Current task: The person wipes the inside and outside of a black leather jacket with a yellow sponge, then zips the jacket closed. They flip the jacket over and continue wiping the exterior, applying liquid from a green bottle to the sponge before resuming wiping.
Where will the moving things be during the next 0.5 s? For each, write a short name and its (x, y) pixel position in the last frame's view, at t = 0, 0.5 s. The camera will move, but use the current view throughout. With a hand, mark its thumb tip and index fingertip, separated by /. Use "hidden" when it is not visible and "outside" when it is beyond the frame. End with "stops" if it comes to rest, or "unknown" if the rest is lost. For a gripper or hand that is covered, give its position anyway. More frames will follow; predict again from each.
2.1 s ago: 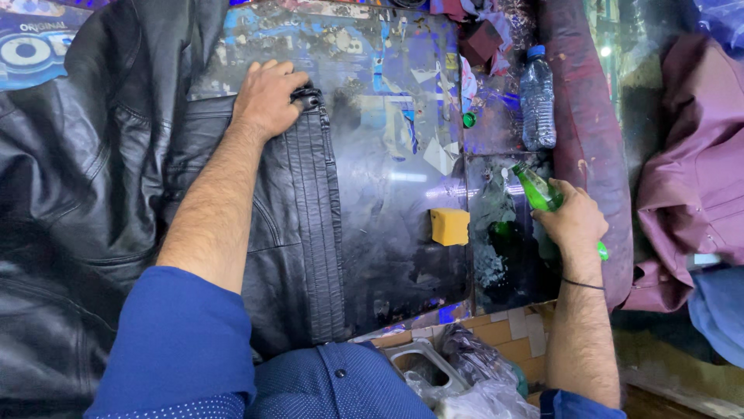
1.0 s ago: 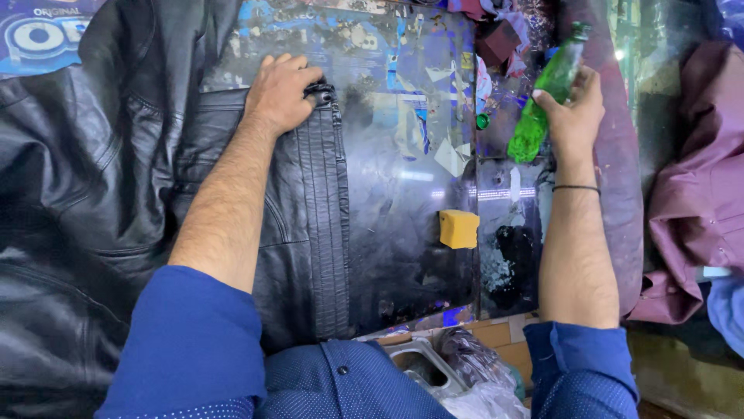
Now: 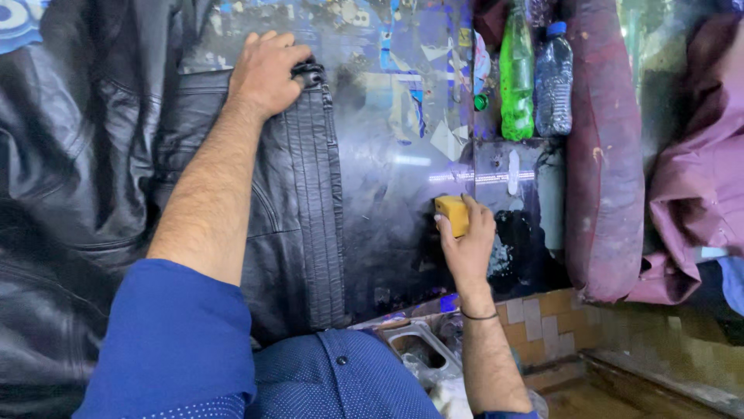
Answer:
yellow sponge: (453, 214) (533, 203)
right hand: (444, 220)/(469, 198) (527, 205)/(544, 199)

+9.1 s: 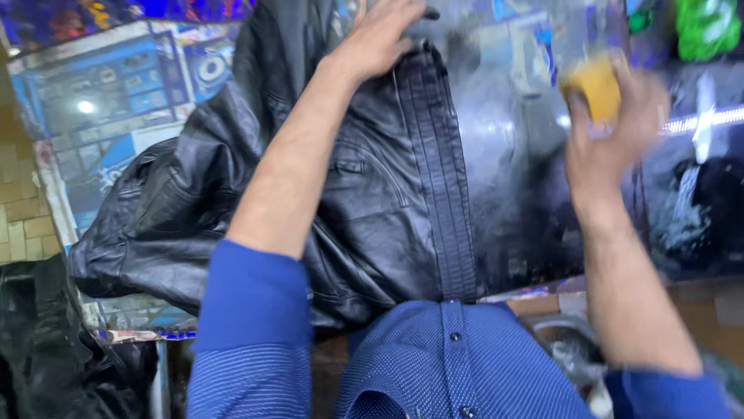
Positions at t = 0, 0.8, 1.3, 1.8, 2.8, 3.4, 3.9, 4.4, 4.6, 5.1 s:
black leather jacket: hidden (303, 194) (204, 276) (281, 171) (322, 194) (295, 198) (299, 186) stops
yellow sponge: (594, 88) (606, 166) (606, 166) (606, 166) (606, 166) (606, 166) (606, 166) (725, 238) outside (712, 215)
right hand: (568, 109)/(603, 83) (452, 171)/(451, 168) (593, 259)/(569, 247) (504, 14)/outside (532, 308)/(540, 307) (384, 132)/(410, 71) (481, 188)/(509, 149) (710, 239)/(742, 221) (726, 210)/outside (725, 234)/(731, 216)

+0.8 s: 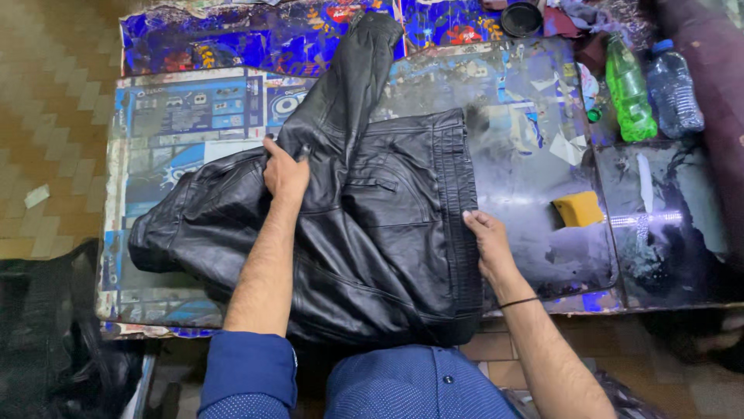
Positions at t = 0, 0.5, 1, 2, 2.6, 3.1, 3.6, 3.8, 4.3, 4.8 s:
black leather jacket: (331, 221) (270, 248) (329, 189) (340, 230) (328, 220) (329, 214) stops
yellow sponge: (579, 209) (579, 209) (579, 209) (579, 209) (579, 209) (579, 209) (672, 276) (683, 252) (661, 264) (687, 278)
left hand: (310, 150)/(276, 138) (35, 239)/(4, 217) (237, 95)/(218, 56) (232, 342)/(201, 314) (362, 175)/(363, 143) (353, 190)/(342, 157) (473, 194)/(468, 153) stops
right hand: (461, 212)/(459, 212) (579, 257)/(561, 250) (508, 100)/(543, 74) (526, 345)/(532, 345) (411, 175)/(437, 133) (486, 223)/(509, 192) (662, 281)/(682, 266) (670, 260)/(686, 247) (673, 282)/(675, 268) (684, 290)/(668, 277)

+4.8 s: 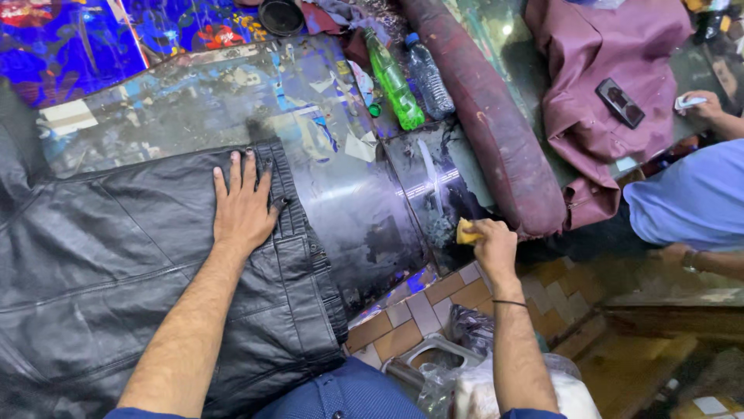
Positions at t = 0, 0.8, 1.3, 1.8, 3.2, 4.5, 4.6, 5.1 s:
yellow sponge: (467, 232) (404, 256) (328, 268) (283, 215) (151, 206) (199, 260) (212, 241) (143, 217)
left hand: (280, 205)/(267, 166) (146, 246)/(146, 200) (142, 260)/(136, 215) (152, 267)/(148, 210) (139, 271)/(105, 206) (138, 301)/(126, 236) stops
right hand: (469, 239)/(458, 233) (406, 256)/(413, 243) (339, 273)/(352, 255) (286, 229)/(275, 217) (208, 201)/(188, 193) (244, 257)/(229, 251) (230, 257)/(217, 250) (166, 241)/(151, 238)

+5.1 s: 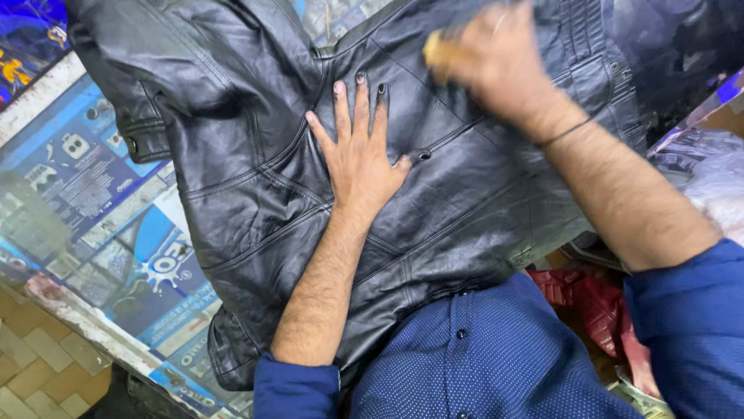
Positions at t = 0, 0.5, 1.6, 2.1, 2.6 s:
yellow sponge: (442, 54) (520, 71) (339, 59) (422, 119) (383, 116)
left hand: (409, 162)/(382, 95) (414, 158)/(384, 87) (291, 91)/(277, 33) (358, 174)/(332, 122) (354, 203)/(310, 139)
right hand: (444, 85)/(431, 85) (510, 110)/(495, 105) (360, 68)/(344, 66) (458, 109)/(451, 101) (409, 117)/(399, 115)

